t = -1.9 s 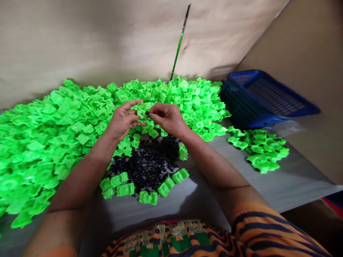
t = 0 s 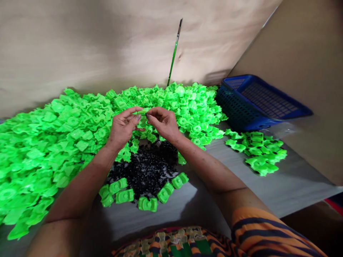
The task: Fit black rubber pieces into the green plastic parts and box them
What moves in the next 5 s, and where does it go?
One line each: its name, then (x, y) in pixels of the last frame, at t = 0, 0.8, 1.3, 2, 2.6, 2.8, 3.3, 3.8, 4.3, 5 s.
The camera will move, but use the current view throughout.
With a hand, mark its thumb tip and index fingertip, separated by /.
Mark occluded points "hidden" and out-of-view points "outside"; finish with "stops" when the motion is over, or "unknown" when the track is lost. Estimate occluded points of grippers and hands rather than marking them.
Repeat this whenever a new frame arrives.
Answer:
green plastic toy car body: (143, 116) (141, 117) (143, 117) (143, 116) (142, 118) (141, 117) (135, 115) (136, 116) (140, 115) (141, 115)
small black wheel axle: hidden (144, 119) hidden hidden (145, 118) (146, 115) (134, 110) (135, 110) (139, 111) (141, 110)
left hand: (144, 114)/(143, 110) (143, 113)/(142, 108) (146, 114)/(145, 110) (145, 114)/(144, 110) (143, 117)/(144, 112) (142, 115)/(142, 108) (135, 115)/(133, 103) (136, 117)/(135, 103) (138, 118)/(138, 105) (143, 121)/(140, 105)
right hand: (142, 115)/(146, 116) (140, 118)/(146, 118) (142, 114)/(148, 119) (143, 115)/(147, 118) (140, 118)/(147, 119) (141, 115)/(148, 117) (145, 145)/(142, 146) (147, 141)/(146, 144) (146, 120)/(150, 123) (148, 120)/(150, 124)

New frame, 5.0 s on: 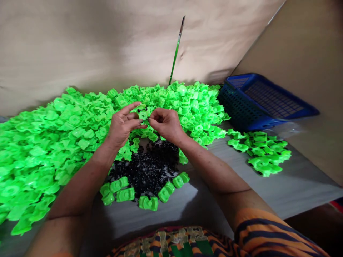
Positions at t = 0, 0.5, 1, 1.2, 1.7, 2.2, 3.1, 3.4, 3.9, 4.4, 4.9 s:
left hand: (144, 120)/(142, 103) (143, 119)/(141, 101) (143, 120)/(141, 100) (143, 119)/(142, 101) (140, 120)/(140, 102) (143, 119)/(141, 101) (143, 118)/(139, 99) (143, 118)/(139, 99) (142, 120)/(141, 96) (142, 119)/(140, 98) (145, 117)/(141, 100)
right hand: (149, 119)/(152, 123) (146, 118)/(150, 121) (146, 119)/(150, 122) (146, 120)/(149, 122) (141, 117)/(146, 113) (138, 120)/(141, 119) (138, 118)/(143, 118) (139, 119)/(143, 118) (143, 115)/(143, 115) (140, 118)/(144, 116) (138, 117)/(145, 115)

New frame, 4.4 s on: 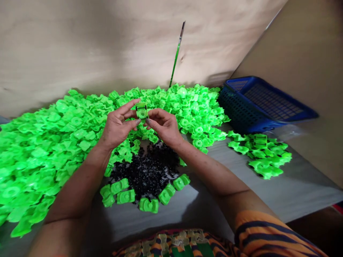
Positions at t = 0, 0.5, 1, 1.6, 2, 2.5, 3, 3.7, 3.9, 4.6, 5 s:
green plastic toy car body: (142, 111) (143, 112) (142, 113) (140, 114) (138, 115) (139, 115) (136, 111) (144, 113) (147, 113) (182, 90) (231, 123)
small black wheel axle: (141, 108) (143, 109) (141, 110) (139, 110) (137, 113) (138, 111) hidden hidden hidden hidden hidden
left hand: (143, 121)/(141, 100) (146, 119)/(142, 103) (146, 122)/(142, 103) (146, 118)/(137, 101) (143, 117)/(132, 98) (133, 103)/(130, 100) (143, 114)/(138, 104) (142, 113)/(138, 99) (146, 126)/(145, 96) (144, 123)/(147, 125) (145, 136)/(151, 131)
right hand: (142, 120)/(145, 118) (139, 119)/(146, 117) (139, 126)/(142, 117) (139, 124)/(144, 117) (139, 125)/(143, 119) (140, 124)/(143, 118) (138, 126)/(143, 117) (139, 123)/(143, 121) (146, 116)/(147, 117) (176, 91)/(176, 97) (224, 126)/(232, 122)

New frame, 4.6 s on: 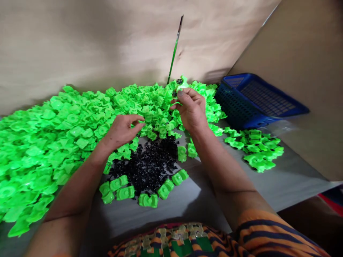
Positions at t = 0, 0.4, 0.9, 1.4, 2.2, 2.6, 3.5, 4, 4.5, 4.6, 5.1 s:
green plastic toy car body: (181, 86) (228, 119) (270, 139) hidden hidden hidden hidden hidden hidden hidden hidden
green plastic toy car body: hidden hidden hidden hidden (134, 118) (137, 114) (145, 118) stops
left hand: (143, 120)/(145, 122) (144, 133)/(150, 128) (139, 124)/(145, 125) (148, 136)/(153, 139) (142, 115)/(133, 117) (137, 112)/(135, 107) (146, 123)/(149, 114) (149, 127)/(152, 115) (150, 125)/(151, 115) stops
right hand: (175, 87)/(175, 93) (221, 123)/(229, 118) (264, 141)/(270, 132) (228, 130)/(223, 130) (146, 148)/(144, 147) (147, 147)/(145, 150) (151, 122)/(152, 121) stops

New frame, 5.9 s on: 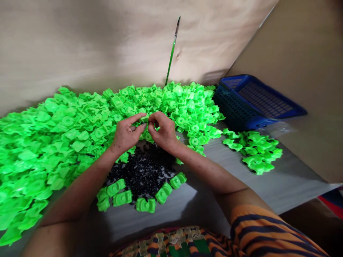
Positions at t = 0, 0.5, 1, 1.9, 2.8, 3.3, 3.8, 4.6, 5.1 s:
green plastic toy car body: (144, 120) (145, 119) (144, 120) (143, 120) (142, 119) (143, 120) (142, 121) (133, 117) (137, 121)
small black wheel axle: (147, 124) (148, 123) (148, 123) (145, 119) (145, 119) (146, 119) (145, 120) (132, 112) (134, 112)
left hand: (147, 125)/(148, 116) (148, 125)/(148, 115) (148, 125)/(148, 115) (145, 119)/(146, 115) (143, 119)/(145, 113) (143, 120)/(145, 114) (143, 121)/(146, 117) (133, 110)/(135, 108) (136, 113)/(138, 111)
right hand: (151, 122)/(149, 125) (151, 122)/(150, 125) (151, 122)/(149, 125) (146, 120)/(149, 121) (145, 120)/(147, 121) (142, 119)/(147, 121) (141, 121)/(148, 123) (142, 133)/(143, 136) (147, 149)/(143, 151)

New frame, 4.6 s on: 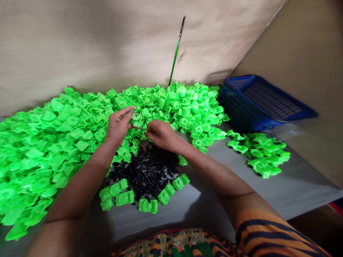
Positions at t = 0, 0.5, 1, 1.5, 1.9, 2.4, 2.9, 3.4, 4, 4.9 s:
green plastic toy car body: (137, 118) (140, 121) (140, 119) (145, 121) (145, 120) (144, 117) (144, 117) (144, 117) (145, 128) (141, 121)
small black wheel axle: (136, 112) (137, 113) (139, 114) (143, 116) (144, 116) (144, 115) (143, 114) (143, 114) hidden hidden
small black wheel axle: hidden hidden (149, 132) (147, 125) (147, 124) (148, 123) (149, 123) (148, 123) hidden hidden
left hand: (137, 110)/(139, 109) (139, 113)/(142, 112) (138, 112)/(139, 108) (145, 114)/(144, 110) (149, 122)/(147, 111) (148, 126)/(147, 108) (147, 124)/(145, 105) (147, 125)/(146, 106) (141, 132)/(146, 124) (141, 126)/(144, 116)
right hand: (145, 134)/(146, 136) (149, 150)/(145, 152) (145, 133)/(152, 133) (143, 122)/(151, 128) (147, 122)/(153, 128) (146, 121)/(153, 127) (146, 121)/(151, 125) (145, 122)/(150, 125) (146, 132)/(141, 124) (155, 133)/(152, 129)

